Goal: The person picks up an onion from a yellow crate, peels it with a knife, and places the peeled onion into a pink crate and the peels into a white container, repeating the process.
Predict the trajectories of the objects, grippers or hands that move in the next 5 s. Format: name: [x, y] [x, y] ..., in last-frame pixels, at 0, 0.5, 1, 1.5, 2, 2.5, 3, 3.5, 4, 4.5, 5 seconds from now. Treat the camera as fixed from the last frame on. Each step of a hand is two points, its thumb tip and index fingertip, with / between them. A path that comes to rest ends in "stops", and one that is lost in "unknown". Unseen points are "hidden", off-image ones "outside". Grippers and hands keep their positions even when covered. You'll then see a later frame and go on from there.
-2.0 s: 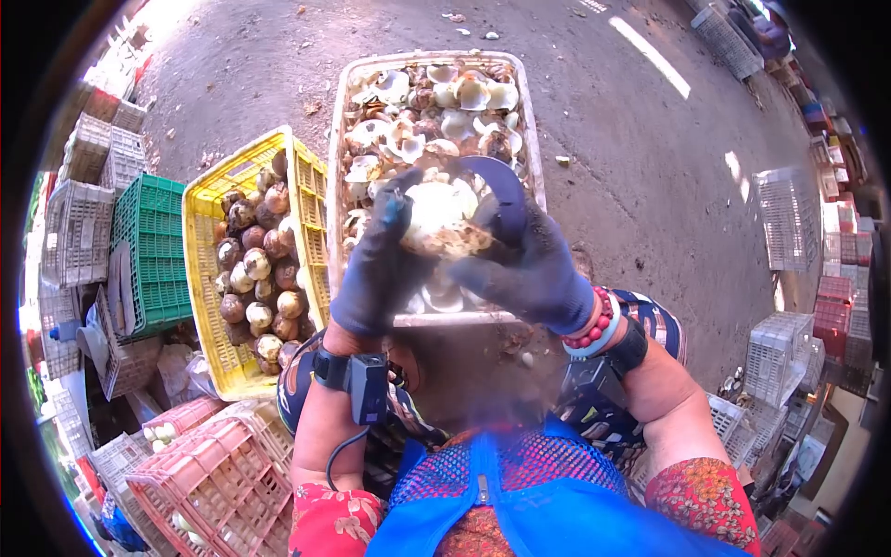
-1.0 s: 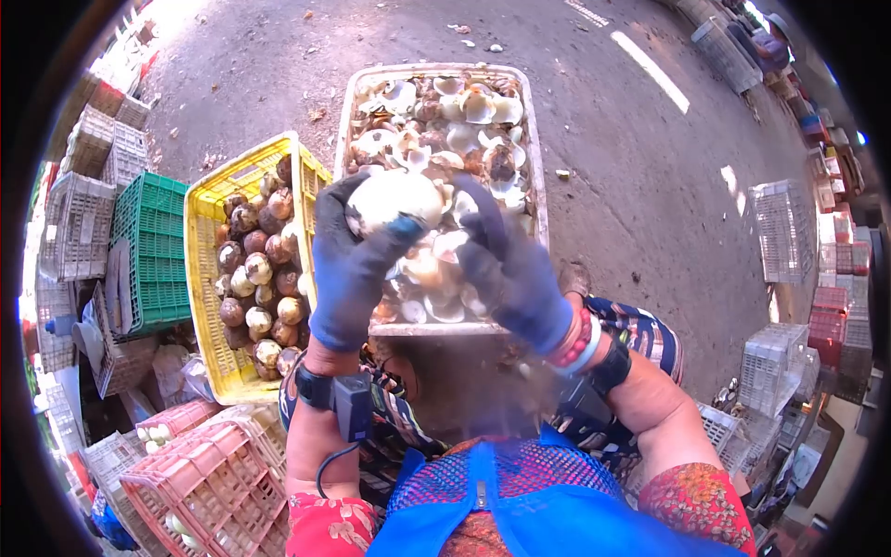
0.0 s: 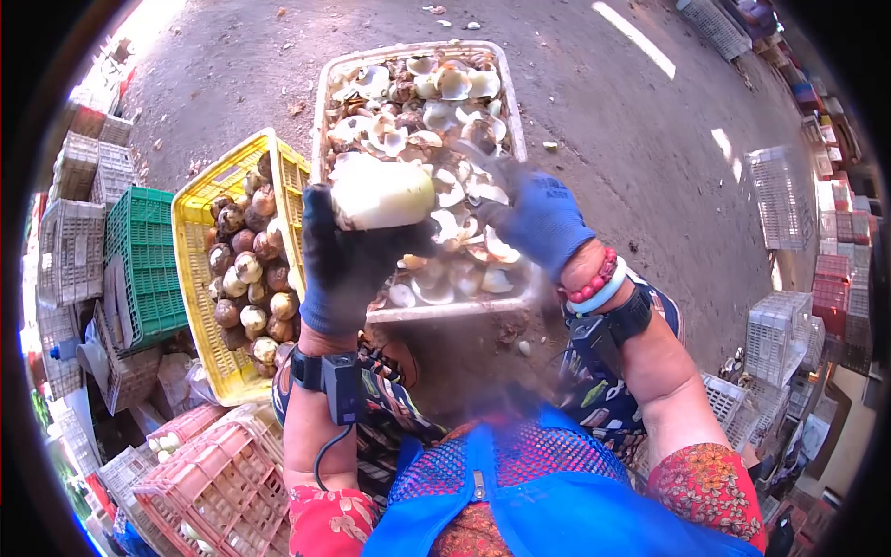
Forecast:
curved knife: [487, 167] [476, 151] [479, 155] [481, 159] [521, 210] [451, 162] [466, 157] [457, 165] [455, 162] [450, 157] [467, 149]
white onion: [383, 194] [426, 188] [430, 203] [430, 208] [470, 179] [418, 199] [427, 204] [420, 202] [411, 213] [409, 202] [385, 206]
left hand: [311, 193]/[391, 171] [403, 195]/[411, 170] [409, 231]/[413, 181] [402, 225]/[408, 180] [376, 203]/[390, 185] [383, 190]/[407, 184] [388, 200]/[393, 187] [394, 209]/[390, 187] [395, 217]/[387, 193] [422, 203]/[410, 201] [330, 180]/[395, 188]
right hand: [481, 196]/[488, 159] [446, 197]/[455, 124] [441, 217]/[451, 142] [440, 224]/[451, 154] [527, 160]/[460, 169] [437, 191]/[434, 172] [451, 190]/[431, 190] [436, 204]/[426, 177] [423, 202]/[427, 186] [432, 204]/[429, 192] [451, 194]/[430, 193]

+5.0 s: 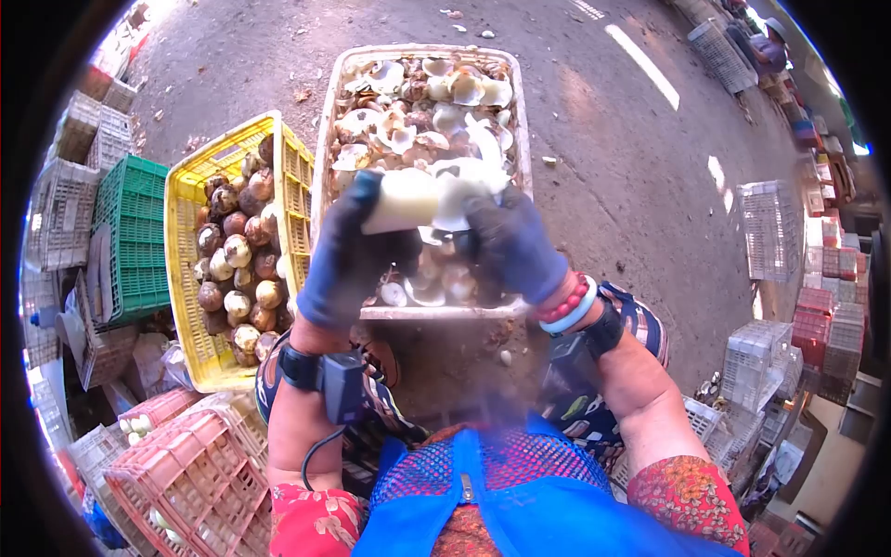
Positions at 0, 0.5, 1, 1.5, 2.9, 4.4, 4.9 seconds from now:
curved knife: [490, 156] [498, 134] [520, 170] [517, 158] [486, 172] [474, 202] [467, 223]
white onion: [404, 201] [420, 206] [438, 225] [372, 224] hidden hidden hidden
large greenish onion: [266, 345] [266, 345] [266, 345] [266, 345] [249, 339] [422, 212] [426, 211]
left hand: [356, 166]/[415, 184] [407, 196]/[424, 187] [470, 265]/[428, 181] [349, 229]/[354, 179] [252, 323]/[255, 312] [387, 171]/[441, 177] [430, 183]/[443, 187]
right hand: [470, 198]/[447, 195] [469, 171]/[451, 173] [486, 219]/[480, 193] [501, 193]/[492, 193] [487, 174]/[467, 182] [486, 219]/[448, 215] [465, 227]/[458, 275]

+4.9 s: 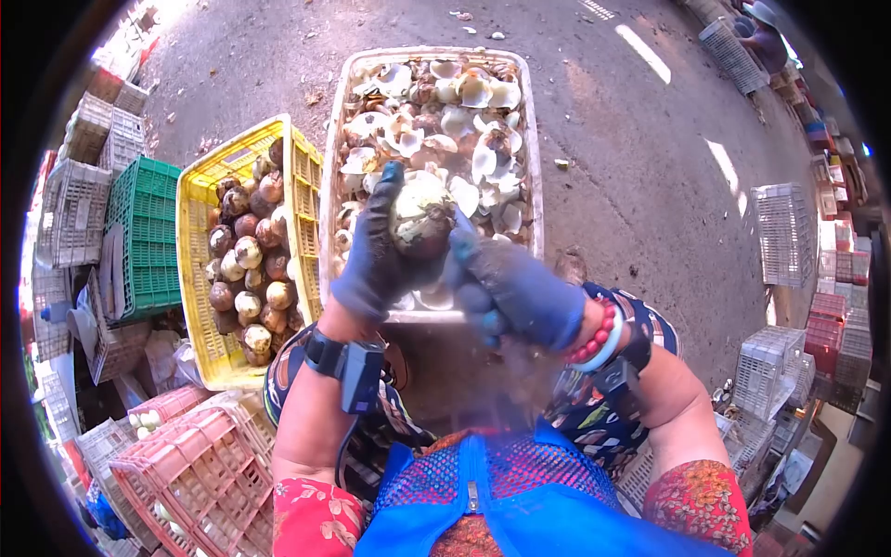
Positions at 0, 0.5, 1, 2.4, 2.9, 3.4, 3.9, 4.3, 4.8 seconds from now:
curved knife: [464, 227] [454, 234] hidden hidden hidden hidden hidden [535, 115] [473, 209]
large greenish onion: [420, 216] [437, 203] [466, 153] hidden hidden hidden hidden [361, 164] [425, 204]
left hand: [428, 187]/[443, 190] [450, 217]/[419, 169] [431, 166]/[408, 129] [417, 178]/[411, 156] [405, 200]/[399, 170] [414, 190]/[420, 185] [420, 223]/[414, 216] [356, 203]/[365, 178] [444, 243]/[424, 159]
right hand: [461, 231]/[455, 280] [436, 243]/[434, 247] [473, 185]/[473, 142] [477, 179]/[476, 148] [488, 183]/[485, 154] [498, 177]/[489, 147] [508, 177]/[494, 155] [502, 147]/[469, 142] [476, 226]/[471, 174]

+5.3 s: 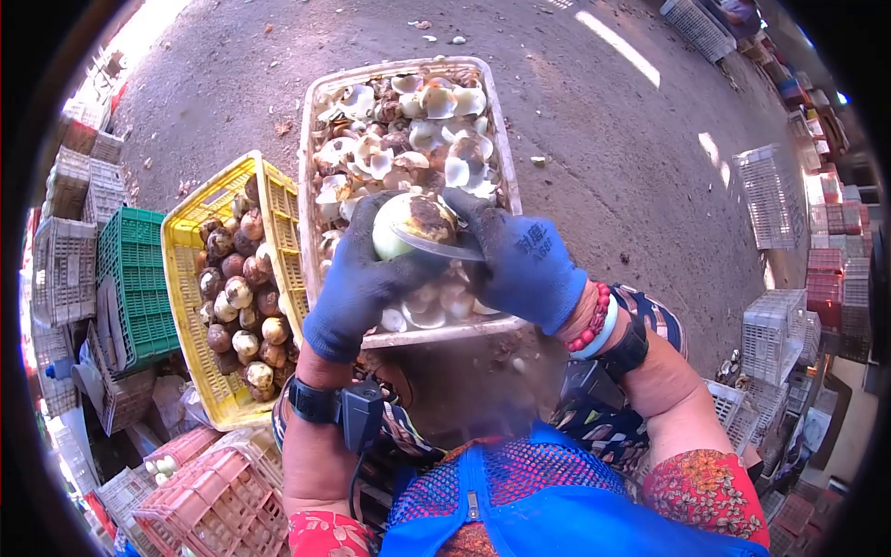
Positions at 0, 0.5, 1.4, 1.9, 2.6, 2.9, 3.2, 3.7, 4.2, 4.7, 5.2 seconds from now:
curved knife: [439, 248] [435, 253] [460, 199] [435, 243] [446, 191] [484, 164] [493, 165] [457, 182] [463, 182] [462, 174] [454, 182]
large greenish onion: [414, 231] [420, 250] [421, 230] [392, 214] [419, 235] [390, 224] [392, 227] [425, 229] [422, 238] [427, 224] [447, 202]
left hand: [433, 260]/[412, 196] [449, 268]/[425, 224] [425, 260]/[388, 190] [408, 227]/[363, 190] [444, 265]/[388, 201] [383, 226]/[392, 200] [372, 224]/[400, 205] [413, 224]/[418, 207] [450, 266]/[422, 229] [399, 218]/[394, 209] [387, 224]/[389, 219]
right hand: [469, 259]/[449, 187] [448, 258]/[447, 206] [455, 260]/[443, 246] [433, 284]/[428, 243] [446, 250]/[446, 210] [456, 236]/[442, 195] [464, 223]/[442, 205] [434, 237]/[428, 167] [427, 247]/[438, 183] [441, 221]/[435, 194] [494, 172]/[434, 198]

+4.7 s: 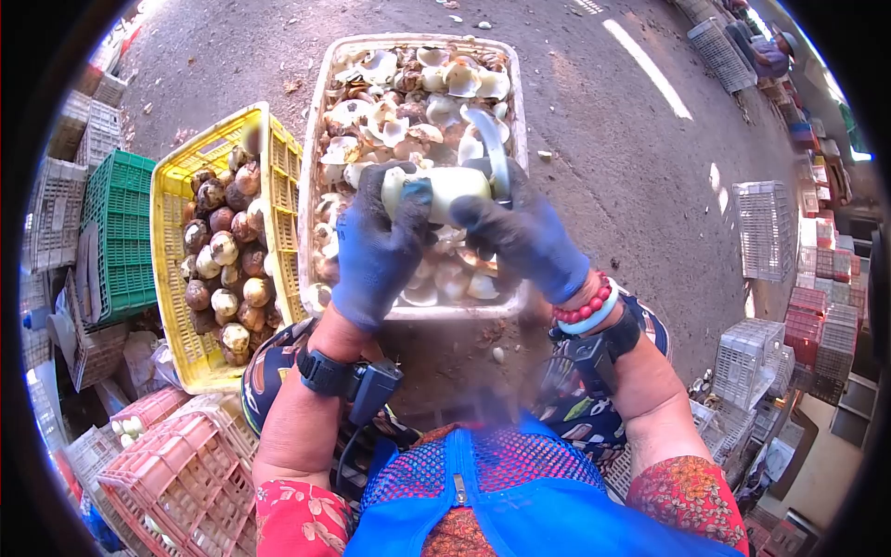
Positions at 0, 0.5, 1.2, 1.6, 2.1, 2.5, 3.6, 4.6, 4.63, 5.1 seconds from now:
curved knife: [494, 150] [483, 157] [469, 167] [475, 172] [492, 143] [442, 200] [473, 198] [548, 151] [545, 149] [460, 208]
large greenish onion: [448, 195] [471, 177] [430, 198] [432, 207] [399, 188] [411, 184] [408, 185] [375, 210] [367, 211] [88, 484]
left hand: [421, 183]/[415, 174] [404, 190]/[404, 185] [434, 185]/[426, 178] [444, 199]/[437, 182] [433, 199]/[421, 176] [440, 208]/[419, 172] [435, 201]/[406, 156] [314, 200]/[416, 194] [294, 195]/[412, 193] [88, 499]/[81, 471]
right hand: [468, 194]/[459, 166] [526, 154]/[457, 170] [443, 229]/[459, 182] [460, 228]/[463, 195] [481, 186]/[487, 169] [458, 214]/[459, 169] [475, 204]/[470, 170] [514, 186]/[517, 169] [512, 190]/[514, 174] [477, 249]/[470, 244]

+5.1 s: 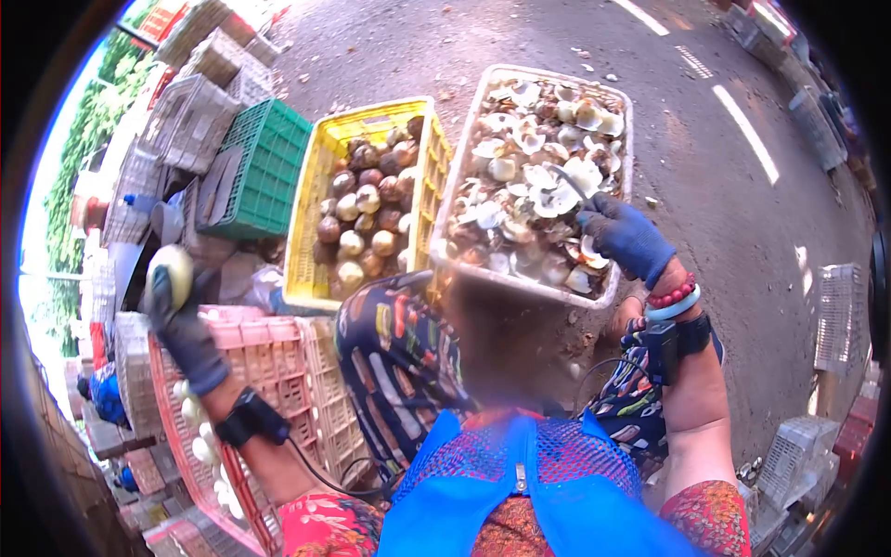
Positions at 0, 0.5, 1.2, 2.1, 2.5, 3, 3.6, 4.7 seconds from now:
curved knife: [575, 188] [556, 208] [533, 195] [608, 160] [570, 157] [571, 169] [562, 195] [573, 137]
small brownish onion: [351, 273] [351, 273] [354, 243] [556, 163] [551, 166] [530, 174] [540, 191] [544, 166]
left hand: [161, 282]/[170, 266] [265, 273]/[259, 268] [342, 232]/[356, 232] [564, 178]/[563, 155] [558, 169]/[558, 156] [547, 181]/[545, 151] [553, 192]/[552, 167] [532, 185]/[542, 158]
right hand: [582, 218]/[577, 219] [566, 228]/[574, 230] [544, 210]/[551, 212] [584, 191]/[580, 191] [585, 183]/[588, 171] [582, 181]/[560, 177] [550, 210]/[545, 238] [538, 174]/[562, 129]

